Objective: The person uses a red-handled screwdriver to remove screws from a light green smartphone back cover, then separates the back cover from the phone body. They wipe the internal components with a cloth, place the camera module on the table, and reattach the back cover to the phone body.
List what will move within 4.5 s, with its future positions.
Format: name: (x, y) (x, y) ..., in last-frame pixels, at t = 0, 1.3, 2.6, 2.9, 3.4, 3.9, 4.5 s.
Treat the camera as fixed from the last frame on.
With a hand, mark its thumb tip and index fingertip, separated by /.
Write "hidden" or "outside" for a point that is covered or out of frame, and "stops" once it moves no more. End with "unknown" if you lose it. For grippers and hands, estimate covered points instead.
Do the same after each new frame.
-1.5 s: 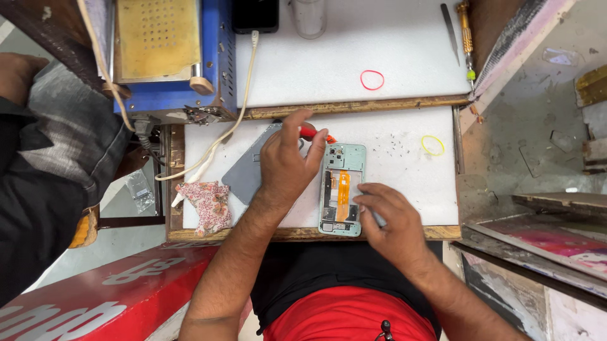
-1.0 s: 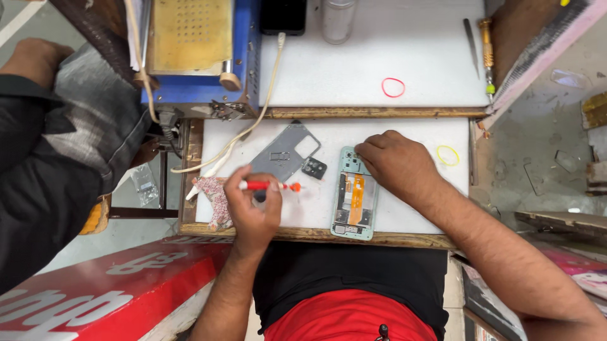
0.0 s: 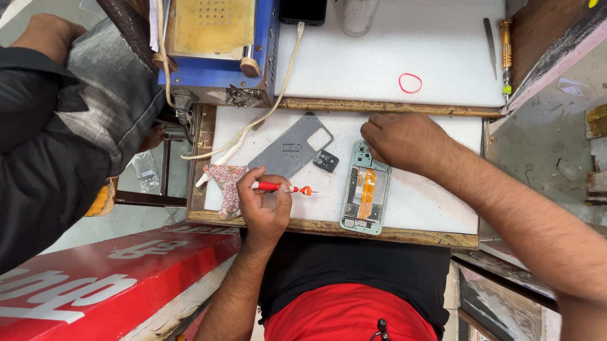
red-handled screwdriver: (281, 188) (392, 134) hidden hidden hidden hidden (407, 130)
left hand: (285, 185)/(264, 169) (399, 142)/(398, 109) (411, 153)/(434, 128) (408, 147)/(426, 120) (415, 144)/(430, 121) (421, 146)/(432, 122) (412, 142)/(416, 107)
right hand: (371, 146)/(374, 135) (388, 210)/(386, 189) stops

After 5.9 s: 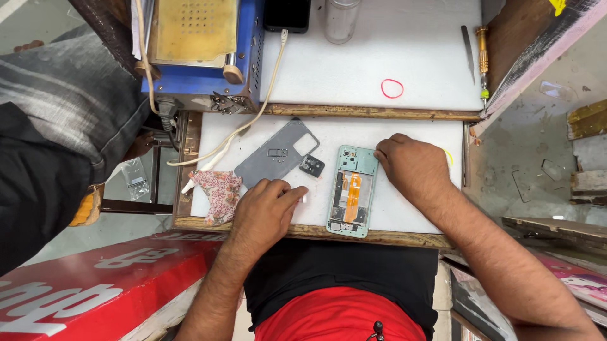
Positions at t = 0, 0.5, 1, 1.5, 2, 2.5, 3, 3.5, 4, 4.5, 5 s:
red-handled screwdriver: (302, 199) (267, 207) (267, 207) (267, 207) (267, 207) (304, 214) (356, 212) hidden hidden hidden hidden
left hand: (296, 203)/(302, 187) (335, 227)/(334, 211) (341, 245)/(333, 218) (342, 246)/(333, 218) (321, 236)/(319, 212) (309, 216)/(306, 203) (366, 220)/(358, 201) (375, 230)/(373, 217) (374, 227)/(375, 214) (375, 226)/(378, 211) (368, 226)/(378, 212)
right hand: (377, 155)/(384, 153) (373, 154)/(378, 153) (373, 160)/(383, 158) (377, 160)/(384, 161) (379, 173)/(379, 165) (364, 238)/(367, 217) (366, 234)/(369, 215) (368, 235)/(372, 215) stops

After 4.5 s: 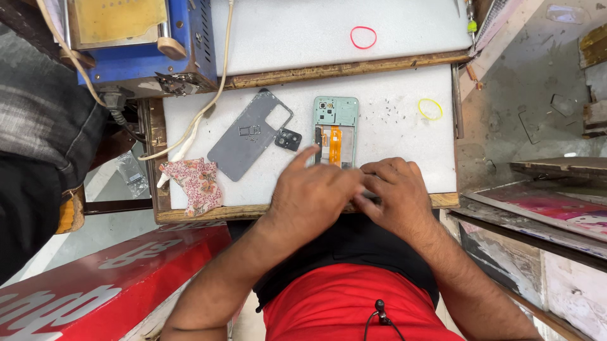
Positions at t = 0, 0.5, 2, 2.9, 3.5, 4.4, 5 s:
red-handled screwdriver: hidden hidden (307, 180) (296, 178) (195, 162) (183, 173) (183, 173)
smartphone body with orange flex cable: (335, 146) (334, 144) (329, 144) (331, 142) (332, 142) (287, 144) (265, 114)
light green phone back frame: (335, 144) (334, 142) (329, 142) (331, 140) (332, 140) (282, 128) (271, 99)
left hand: (355, 190)/(357, 174) (348, 191)/(356, 175) (332, 183)/(317, 166) (318, 180)/(300, 164) (243, 158)/(212, 144) (247, 159)/(266, 146) (246, 131)/(227, 114)
right hand: (358, 198)/(359, 179) (359, 197)/(359, 179) (355, 184)/(350, 174) (351, 193)/(347, 174) (366, 178)/(361, 161) (320, 139)/(302, 108) (308, 129)/(308, 116)

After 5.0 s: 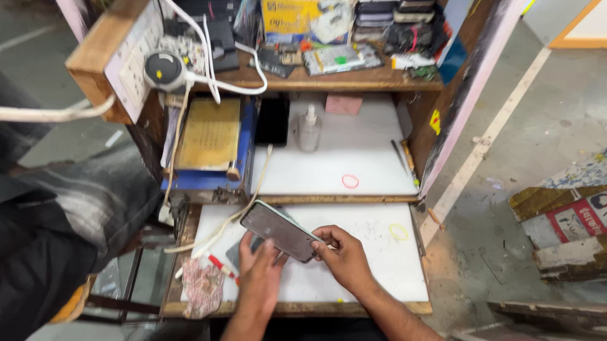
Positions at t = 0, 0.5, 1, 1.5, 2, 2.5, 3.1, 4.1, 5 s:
smartphone body with orange flex cable: (282, 231) (285, 233) (285, 234) (287, 236) (300, 241) (308, 242) (306, 249) (291, 251) (294, 251)
light green phone back frame: (287, 221) (293, 228) (297, 229) (300, 231) (315, 234) (313, 221) (314, 238) (293, 248) (297, 244)
left hand: (269, 241)/(253, 229) (293, 233)/(266, 212) (296, 235)/(267, 213) (299, 239)/(271, 214) (311, 250)/(283, 214) (323, 263)/(286, 218) (303, 259)/(311, 230) (286, 244)/(267, 232) (302, 254)/(280, 224)
right hand: (314, 244)/(314, 234) (317, 265)/(308, 249) (317, 266)/(306, 251) (315, 265)/(307, 247) (319, 253)/(315, 230) (328, 233)/(325, 239) (338, 250)/(322, 231) (332, 270)/(317, 256) (321, 263)/(318, 253)

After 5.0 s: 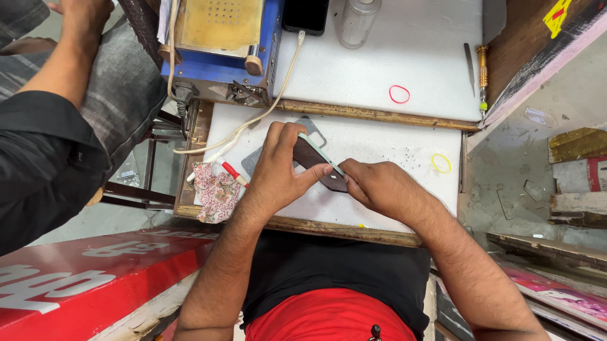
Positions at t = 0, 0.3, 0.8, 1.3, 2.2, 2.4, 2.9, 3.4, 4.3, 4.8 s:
smartphone body with orange flex cable: (317, 164) (319, 163) (326, 163) (329, 165) (337, 158) (344, 160) (356, 162) (356, 175) (353, 171) (353, 185)
light green phone back frame: (322, 156) (324, 154) (332, 157) (337, 152) (346, 142) (354, 143) (365, 138) (356, 167) (360, 165) (352, 186)
left hand: (329, 170)/(307, 130) (331, 170)/(310, 128) (337, 173)/(319, 129) (340, 180)/(328, 130) (349, 176)/(311, 117) (350, 180)/(321, 121) (354, 181)/(340, 138) (318, 170)/(350, 155) (326, 166)/(356, 158) (337, 220)/(343, 201)
right hand: (348, 182)/(346, 171) (350, 182)/(348, 171) (349, 178)/(347, 169) (346, 168)/(341, 145) (368, 160)/(363, 143) (376, 154)/(368, 144) (390, 163)/(385, 148) (407, 178)/(397, 165) (403, 176)/(395, 164) (401, 204)/(397, 185)

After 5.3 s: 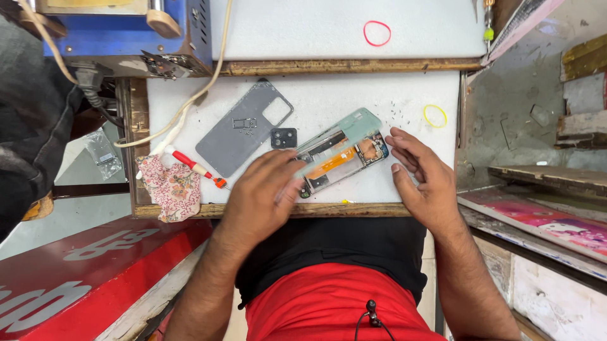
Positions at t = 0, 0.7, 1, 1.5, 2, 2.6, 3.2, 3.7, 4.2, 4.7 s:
light green phone back frame: (329, 144) (231, 118) stops
left hand: (299, 180)/(298, 158) (235, 166)/(227, 142) (317, 198)/(313, 162) (341, 197)/(323, 173) (328, 143)/(329, 129) (330, 135)/(326, 128) (331, 136)/(332, 119) (329, 143)/(336, 131) (331, 133)/(331, 123) (337, 139)/(332, 128)
right hand: (396, 167)/(397, 138) (399, 165)/(390, 154) (403, 164)/(394, 150) (378, 151)/(385, 117) (364, 158)/(361, 124) (361, 160)/(358, 127) (363, 159)/(360, 125) (361, 159)/(360, 124) stops

